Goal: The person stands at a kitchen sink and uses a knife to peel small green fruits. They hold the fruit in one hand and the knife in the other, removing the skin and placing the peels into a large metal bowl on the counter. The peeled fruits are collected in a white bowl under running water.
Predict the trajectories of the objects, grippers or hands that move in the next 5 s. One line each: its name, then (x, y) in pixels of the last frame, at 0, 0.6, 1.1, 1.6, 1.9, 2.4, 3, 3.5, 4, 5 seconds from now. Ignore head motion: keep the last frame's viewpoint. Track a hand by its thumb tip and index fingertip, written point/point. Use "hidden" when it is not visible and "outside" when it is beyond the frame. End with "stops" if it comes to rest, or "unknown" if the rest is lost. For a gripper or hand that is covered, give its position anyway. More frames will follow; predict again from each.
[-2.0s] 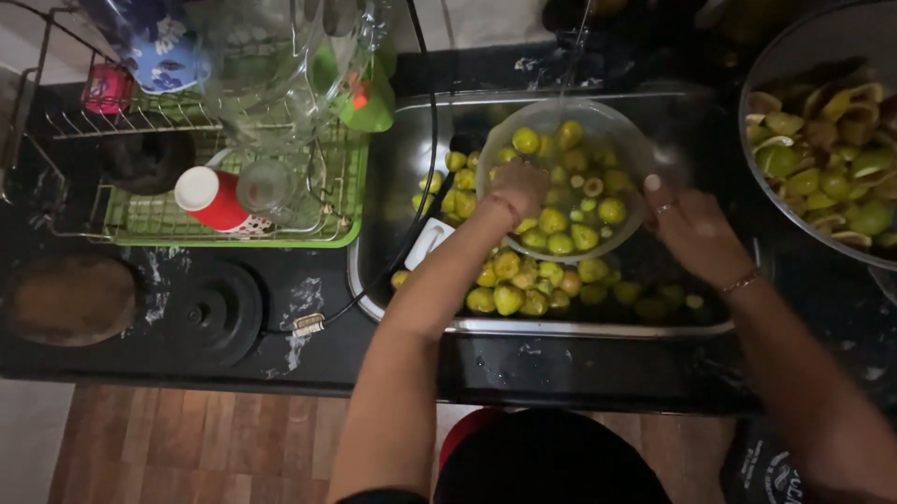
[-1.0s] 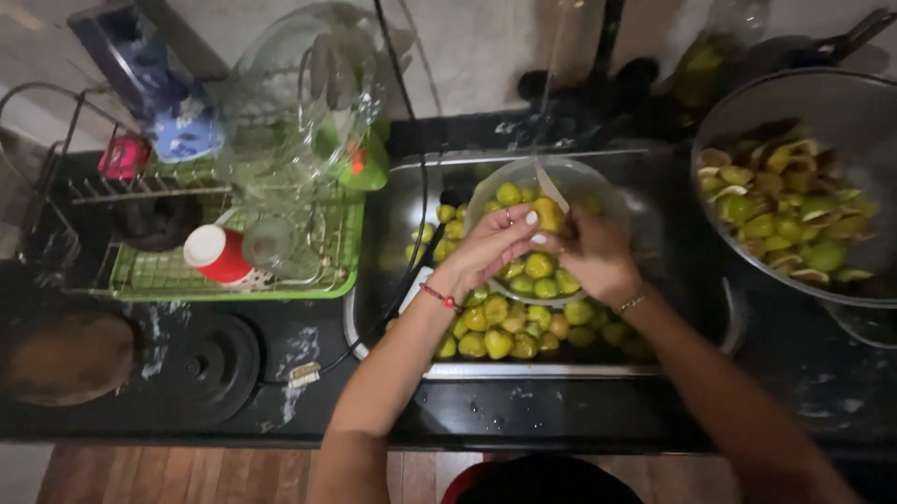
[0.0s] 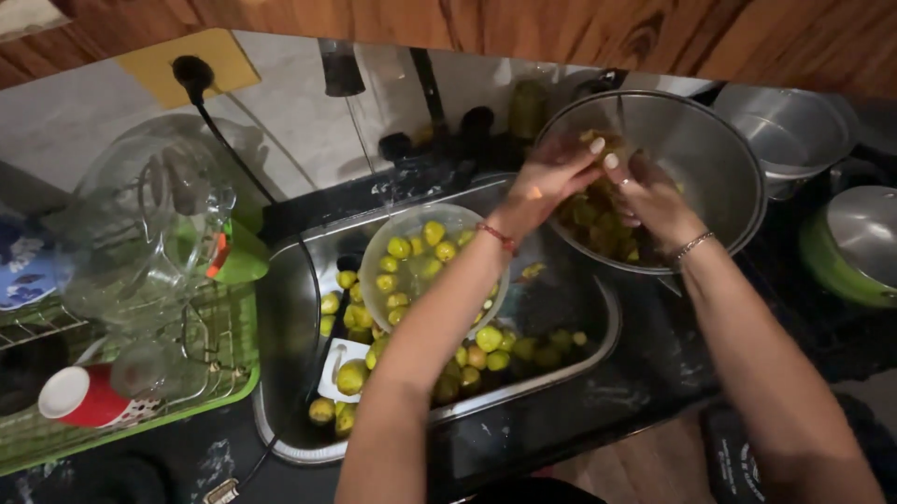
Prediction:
small kitchen knife: (621, 133) (662, 124) (570, 187) (483, 247) (440, 250) (437, 248) (461, 262) (445, 269) (454, 283) hidden
green fig: hidden hidden hidden (430, 278) (425, 273) (415, 269) (410, 262) (417, 271) (422, 232) (647, 144)
left hand: (608, 143)/(594, 131) (592, 164)/(572, 140) (451, 301)/(425, 312) (440, 297)/(438, 268) (426, 297)/(422, 256) (417, 293)/(409, 246) (410, 277)/(402, 240) (421, 287)/(412, 257) (429, 248)/(413, 221) (630, 152)/(636, 131)
right hand: (604, 155)/(607, 178) (671, 139)/(670, 178) (581, 151)/(579, 203) (479, 266)/(479, 255) (440, 284)/(455, 280) (435, 271)/(454, 276) (458, 249)/(471, 279) (427, 300)/(453, 263) (449, 300)/(484, 302) (639, 146)/(630, 205)

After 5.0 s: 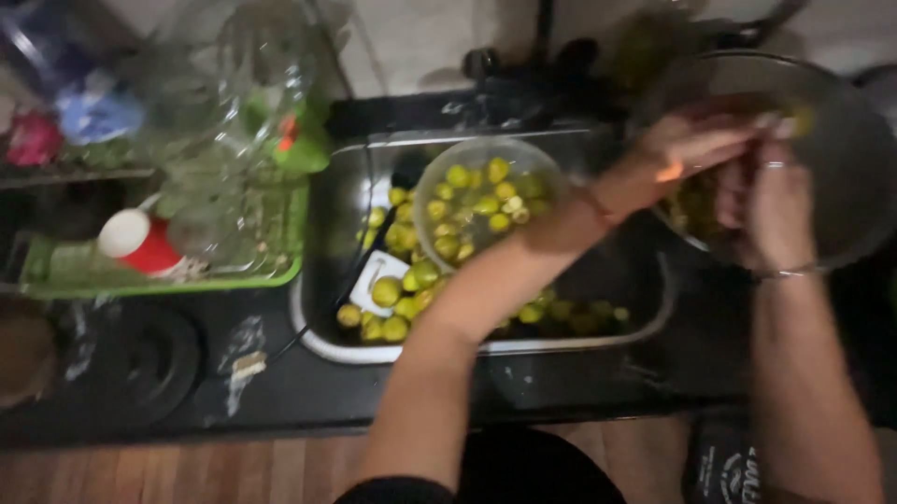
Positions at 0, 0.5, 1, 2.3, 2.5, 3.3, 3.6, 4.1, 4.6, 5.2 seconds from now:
small kitchen knife: hidden hidden hidden (506, 174) (499, 168) (513, 196) (526, 172) (651, 121) (726, 135) (801, 148)
green fig: (788, 120) (756, 110) hidden hidden hidden hidden hidden hidden hidden hidden
yellow-green fig: hidden hidden hidden (498, 194) (492, 193) (484, 185) (498, 189) (633, 146) (807, 115) hidden
left hand: (759, 127)/(772, 104) (777, 127)/(768, 98) (537, 205)/(531, 199) (487, 205)/(484, 180) (480, 206)/(477, 181) (474, 185)/(487, 167) (488, 191)/(503, 169) (623, 160)/(638, 125) (784, 121)/(797, 112) (569, 185)/(572, 195)
right hand: (782, 120)/(743, 187) (810, 184)/(806, 224) unknown

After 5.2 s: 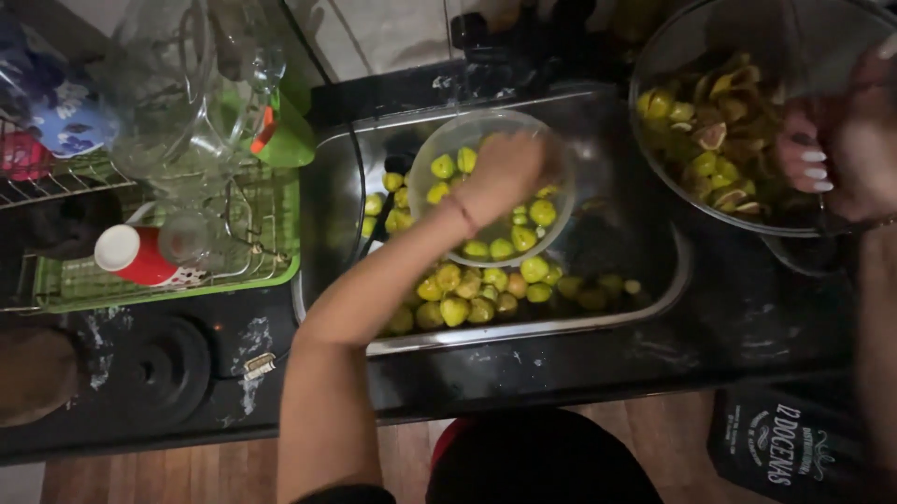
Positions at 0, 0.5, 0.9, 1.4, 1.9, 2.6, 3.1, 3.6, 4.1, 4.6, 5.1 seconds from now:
small kitchen knife: (803, 98) (615, 134) (494, 158) (479, 150) (493, 164) (513, 134) (644, 107) (811, 72) hidden hidden hidden
brownish green fig: hidden (492, 189) (471, 176) (457, 167) (465, 161) (488, 153) (702, 67) hidden hidden hidden hidden
yellow-green fig: hidden hidden hidden hidden hidden hidden hidden hidden hidden (490, 166) (457, 155)
left hand: (547, 161)/(551, 171) (502, 209)/(499, 179) (463, 182)/(468, 156) (449, 175)/(449, 155) (466, 175)/(453, 153) (485, 176)/(470, 132) (686, 91)/(687, 54) (697, 84)/(679, 52) (558, 197)/(535, 179) (504, 176)/(487, 170) (454, 164)/(453, 142)
right hand: (826, 74)/(811, 141) (614, 169)/(613, 182) (489, 193)/(510, 183) (469, 187)/(503, 180) (465, 182)/(497, 167) (508, 165)/(509, 166) (712, 92)/(692, 126) (840, 65)/(817, 126) (626, 153)/(611, 216) (571, 179)/(565, 227) (455, 189)/(492, 169)

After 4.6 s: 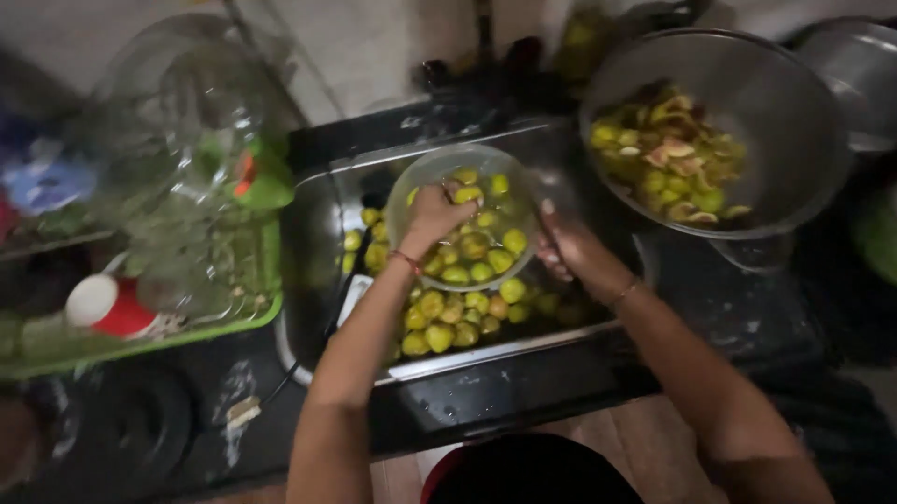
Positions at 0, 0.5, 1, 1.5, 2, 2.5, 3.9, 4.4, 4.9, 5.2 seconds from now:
small kitchen knife: hidden hidden (433, 182) (470, 223) (551, 119) hidden (506, 186) (441, 180) (456, 171) (442, 175)
yellow-green fig: (467, 197) (435, 189) (438, 189) (415, 173) (543, 145) (697, 100) hidden hidden hidden hidden
green fig: hidden hidden hidden hidden hidden hidden (454, 189) (430, 199) (437, 188) (436, 185)
left hand: (481, 206)/(464, 201) (434, 198)/(430, 177) (446, 199)/(431, 180) (417, 173)/(411, 166) (537, 147)/(534, 125) (688, 96)/(688, 82) (457, 202)/(443, 174) (425, 202)/(425, 193) (428, 195)/(433, 175) (431, 195)/(425, 171)
right hand: (544, 205)/(542, 249) (436, 221)/(470, 200) (446, 205)/(466, 180) (458, 239)/(493, 243) (529, 160)/(550, 164) (684, 105)/(681, 156) (499, 221)/(521, 222) (424, 219)/(455, 200) (444, 193)/(466, 202) (454, 186)/(462, 216)

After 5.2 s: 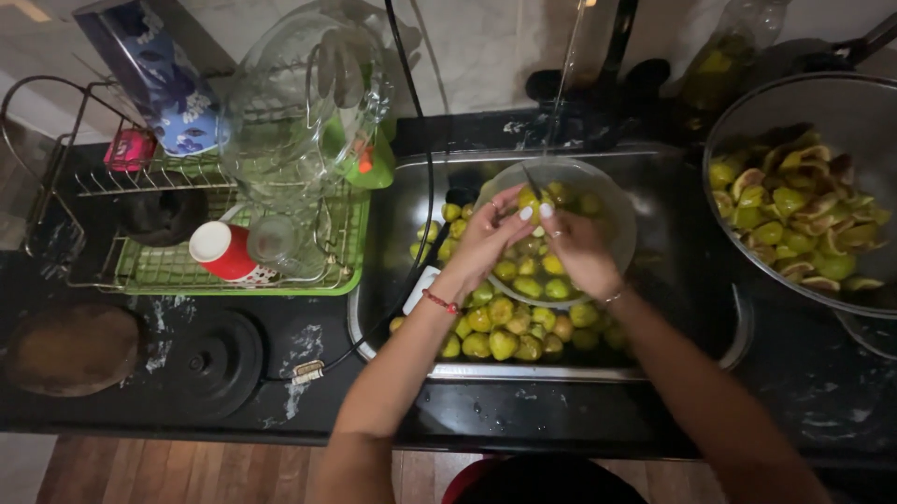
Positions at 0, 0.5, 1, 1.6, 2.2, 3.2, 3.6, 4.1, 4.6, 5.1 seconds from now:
small kitchen knife: (538, 195) (554, 174) (616, 166) (715, 153) (872, 171) (642, 209) (583, 218) (568, 223) (552, 228) (550, 234)
green fig: (534, 204) (541, 212) (538, 196) (690, 183) (852, 164) hidden hidden hidden hidden hidden
left hand: (528, 215)/(524, 188) (555, 227)/(538, 193) (551, 207)/(532, 182) (676, 202)/(679, 162) (893, 149)/(864, 133) (559, 270)/(552, 254) (549, 241)/(544, 203) (535, 231)/(525, 201) (544, 216)/(513, 228) (535, 213)/(525, 209)
right hand: (549, 208)/(550, 239) (529, 224)/(559, 211) (538, 219)/(551, 243) (689, 189)/(694, 209) outside/(873, 206) (680, 189)/(656, 240) (569, 260)/(594, 251) (536, 233)/(568, 212) (537, 228)/(563, 236) (540, 231)/(562, 244)

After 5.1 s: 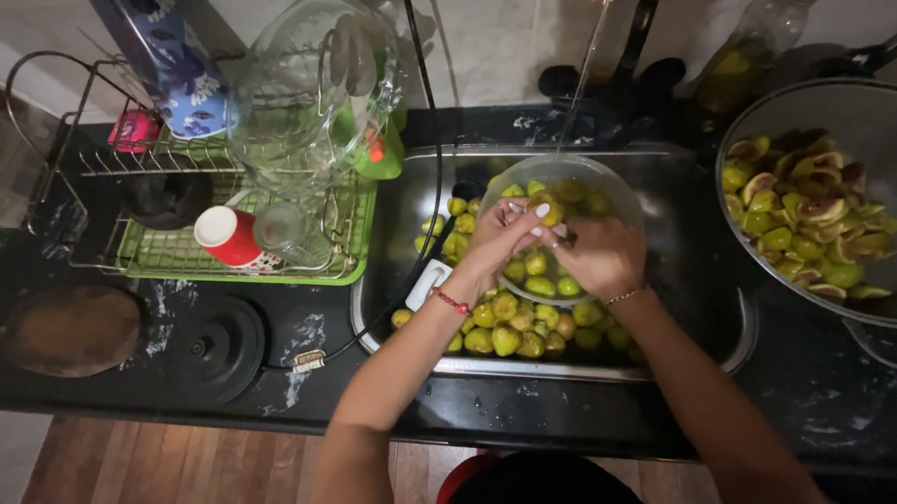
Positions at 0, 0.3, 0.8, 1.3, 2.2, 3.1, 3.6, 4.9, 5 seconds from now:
small kitchen knife: (559, 232) (550, 248) (701, 159) hidden hidden (585, 203) (573, 204) (568, 219) (570, 219)
yellow-green fig: (545, 209) (531, 190) (677, 185) outside hidden hidden hidden hidden hidden
green fig: hidden hidden hidden hidden hidden (566, 221) (542, 210) (548, 217) (549, 214)
left hand: (546, 210)/(535, 206) (529, 191)/(520, 188) (669, 181)/(666, 167) (890, 156)/(885, 142) (653, 206)/(647, 207) (559, 230)/(564, 198) (527, 218)/(534, 199) (541, 222)/(545, 190) (543, 222)/(549, 188)
right hand: (549, 229)/(570, 243) (549, 258)/(576, 269) (664, 206)/(686, 211) outside/(849, 234) outside/(891, 229) (568, 238)/(596, 240) (547, 236)/(576, 227) (570, 213)/(585, 261) (577, 214)/(591, 262)

